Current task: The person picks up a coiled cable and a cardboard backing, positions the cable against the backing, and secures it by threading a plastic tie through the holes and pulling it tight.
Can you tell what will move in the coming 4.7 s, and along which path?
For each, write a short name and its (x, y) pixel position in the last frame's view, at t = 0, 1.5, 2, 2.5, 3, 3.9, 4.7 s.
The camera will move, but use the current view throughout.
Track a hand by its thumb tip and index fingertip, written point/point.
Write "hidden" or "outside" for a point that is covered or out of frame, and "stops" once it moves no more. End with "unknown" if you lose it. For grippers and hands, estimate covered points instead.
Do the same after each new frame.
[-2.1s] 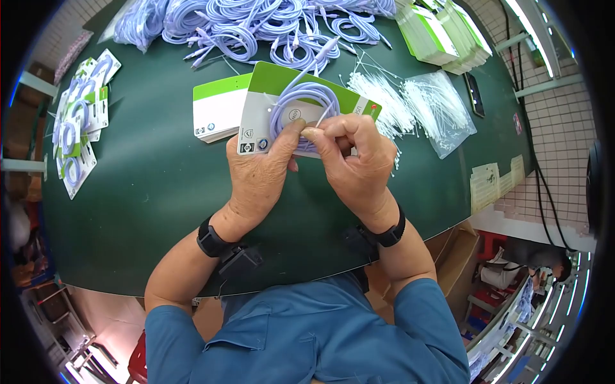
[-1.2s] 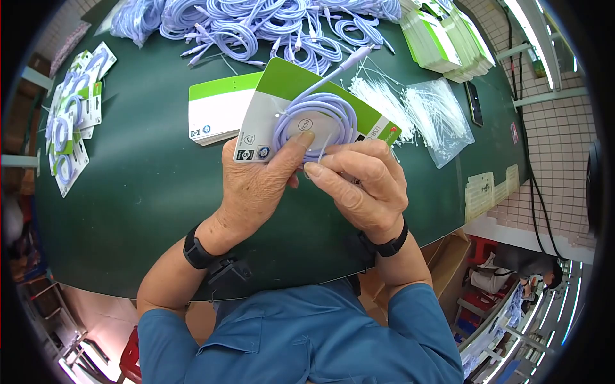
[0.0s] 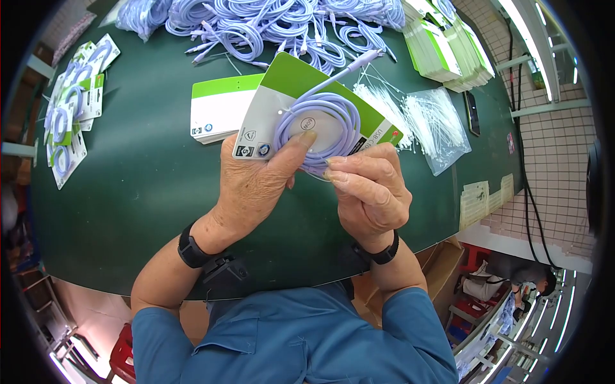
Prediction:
green and white cardboard backing: (313, 115) (312, 116) (313, 122) (320, 130) (314, 128) (338, 152) (331, 174)
coiled lavender cable: (317, 130) (317, 131) (319, 131) (314, 134) (309, 129) (337, 159) (332, 185)
white plastic tie: (316, 176) (315, 176) (311, 173) (306, 171) (300, 166) (314, 192) (323, 179)
left hand: (311, 138)/(306, 134) (312, 139)/(306, 132) (310, 146)/(307, 139) (307, 139)/(305, 136) (301, 132)/(299, 126) (327, 162)/(325, 145) (323, 189)/(328, 173)
right hand: (321, 176)/(331, 175) (321, 171)/(332, 169) (318, 162)/(322, 162) (318, 167)/(316, 160) (405, 126)/(407, 123) (324, 173)/(313, 139) (317, 149)/(311, 143)

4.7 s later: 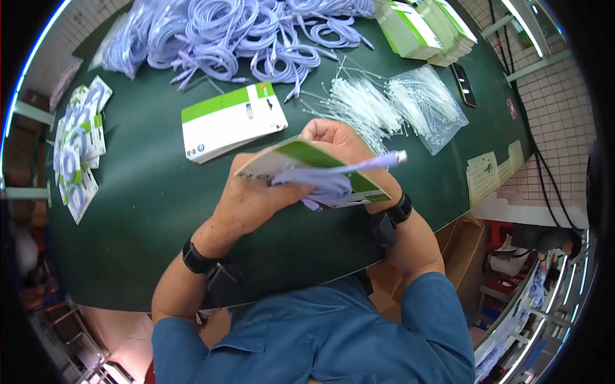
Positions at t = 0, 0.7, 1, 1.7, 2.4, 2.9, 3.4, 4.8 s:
green and white cardboard backing: (312, 171) (303, 182) (300, 153) (269, 149) (278, 183) (275, 179) (271, 182) (268, 183)
coiled lavender cable: (315, 181) (305, 195) (293, 165) (258, 148) (264, 190) (275, 186) (273, 189) (270, 194)
white plastic tie: (307, 177) (312, 163) (323, 137) (257, 174) (260, 168) stops
left hand: (307, 186)/(309, 171) (303, 186)/(297, 183) (291, 167)/(292, 158) (240, 168)/(244, 151) (252, 182)/(263, 150) (257, 189)/(265, 172) (259, 197)/(260, 186) (255, 192)/(253, 186)
right hand: (298, 150)/(293, 145) (316, 141)/(320, 145) (325, 135)/(328, 135) (305, 146)/(302, 128) (295, 174)/(290, 153) (283, 177)/(285, 165) (282, 186)/(285, 176) (280, 181)/(288, 172)

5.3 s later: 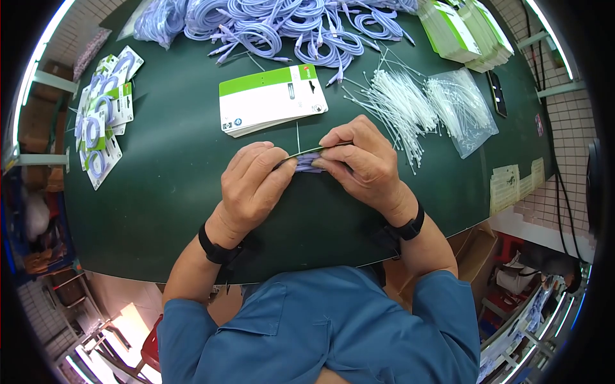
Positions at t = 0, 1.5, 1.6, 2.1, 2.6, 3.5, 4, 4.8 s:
green and white cardboard backing: (307, 156) (313, 156) (318, 158) (344, 169) stops
coiled lavender cable: (307, 163) (304, 165) (309, 168) (334, 177) stops
white plastic tie: (298, 137) (294, 138) (301, 141) (331, 149) (330, 147) (329, 147) (329, 154) hidden
white plastic tie: hidden hidden hidden (385, 97) (379, 94) (343, 121) (334, 123) (329, 134)
left hand: (289, 169)/(291, 162) (289, 172)/(287, 166) (292, 175)/(293, 168) (316, 179)/(319, 175) stops
right hand: (320, 160)/(329, 153) (372, 102)/(377, 101) (374, 100)/(377, 97) (385, 95)/(384, 94) (384, 94)/(385, 91) (338, 120)/(340, 121) (330, 122)/(332, 123) (324, 136)/(325, 137)

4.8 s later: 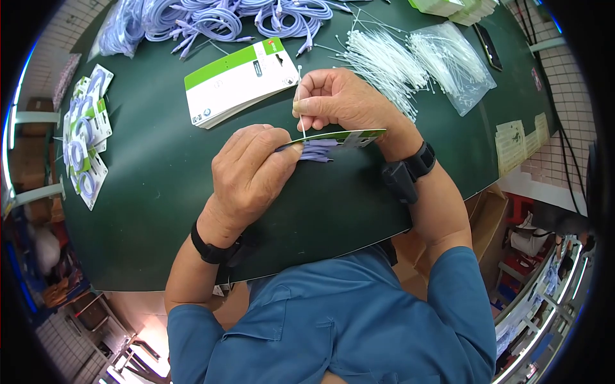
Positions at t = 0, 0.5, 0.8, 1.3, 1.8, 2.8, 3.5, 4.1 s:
green and white cardboard backing: (322, 142) (321, 144) (324, 146) (316, 151) (303, 154) (301, 166) (305, 173) (309, 177)
coiled lavender cable: (313, 150) (315, 151) (317, 155) (312, 161) (292, 160) (293, 165) (300, 172) (304, 176)
white plastic tie: hidden hidden hidden hidden hidden (305, 184) (310, 192) (314, 196)
white plastic tie: (301, 106) (306, 139) (311, 156) (305, 143) (278, 122) (284, 124) (288, 125) (291, 124)
left hand: (293, 154)/(292, 150) (293, 155)/(297, 151) (295, 158)/(296, 155) (294, 161)/(294, 157) (279, 146)/(277, 136) (277, 152)/(278, 143) (285, 158)/(287, 150) (289, 163)/(290, 156)
right hand: (295, 108)/(298, 109) (300, 118)/(303, 121) (305, 136)/(309, 141) (303, 145)/(305, 149) (299, 133)/(284, 109) (290, 132)/(289, 123) (284, 111)/(288, 108) (284, 108)/(292, 104)

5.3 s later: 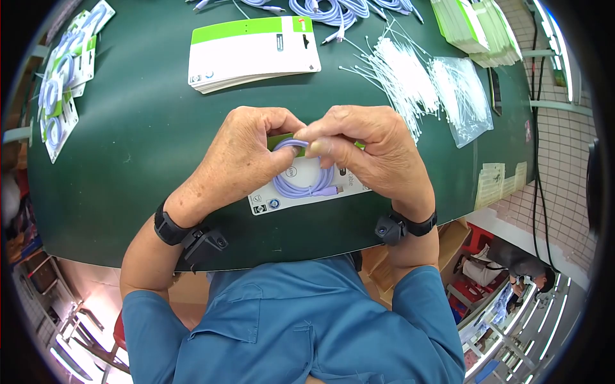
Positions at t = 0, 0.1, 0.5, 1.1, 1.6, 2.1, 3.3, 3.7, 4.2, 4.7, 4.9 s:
green and white cardboard backing: (309, 171) (308, 169) (307, 164) (303, 156) (303, 156) (305, 157) (321, 166) (324, 168) (323, 172) (310, 82) (311, 74)
coiled lavender cable: (302, 169) (300, 167) (299, 162) (291, 155) (293, 156) (295, 158) (303, 168) (310, 171) (311, 177) (287, 109) (285, 103)
white plastic tie: (309, 193) (308, 191) (309, 187) (303, 182) (304, 183) (308, 183) (313, 199) hidden hidden hidden hidden
white plastic tie: (313, 151) (323, 166) (318, 149) (313, 138) (306, 134) (301, 133) (306, 138) (312, 128) (309, 140) (292, 126) (285, 119)
left hand: (288, 148)/(299, 138) (287, 147)/(302, 136) (284, 140)/(302, 127) (271, 139)/(296, 122) (273, 139)/(295, 122) (281, 140)/(300, 126) (283, 151)/(309, 133) (288, 160)/(328, 146) (302, 175)/(307, 164) (277, 95)/(271, 58) (270, 83)/(255, 56)
right hand: (314, 149)/(302, 136) (317, 157)/(304, 146) (320, 166)/(310, 154) (319, 159)/(324, 160) (310, 149)/(318, 157) (312, 149)/(309, 152) (305, 144)/(313, 118) (323, 119)/(326, 115) (332, 126)/(334, 125) (380, 69)/(364, 60) (353, 89)/(333, 62)

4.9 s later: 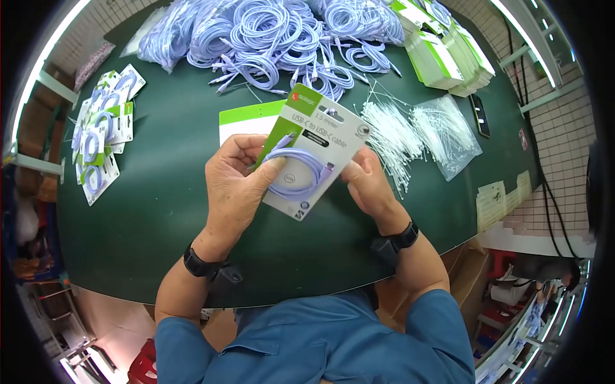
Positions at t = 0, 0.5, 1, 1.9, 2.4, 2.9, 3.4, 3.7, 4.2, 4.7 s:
green and white cardboard backing: (309, 151) (309, 156) (315, 152) (314, 157) (321, 157) (321, 161) (316, 168) (317, 162) (318, 162) (323, 153)
coiled lavender cable: (294, 173) (303, 175) (308, 170) (316, 175) (322, 176) (319, 180) (317, 187) (319, 184) (319, 182) (319, 171)
white plastic tie: (295, 184) (280, 173) hidden hidden hidden hidden hidden hidden hidden hidden
left hand: (283, 161)/(271, 142) (287, 166)/(276, 146) (298, 159)/(298, 140) (320, 162)/(326, 150) (314, 161)/(322, 147) (316, 164)/(326, 152) (318, 171)/(330, 162) (322, 171)/(334, 159) (316, 169)/(317, 157) (311, 158)/(302, 132)
right hand: (339, 157)/(325, 137) (322, 166)/(313, 149) (327, 160)/(318, 142) (335, 148)/(319, 145) (346, 144)/(326, 144) (341, 148)/(324, 143) (335, 152)/(318, 143) (342, 147)/(324, 146) (339, 152)/(323, 142) (335, 145)/(326, 136)

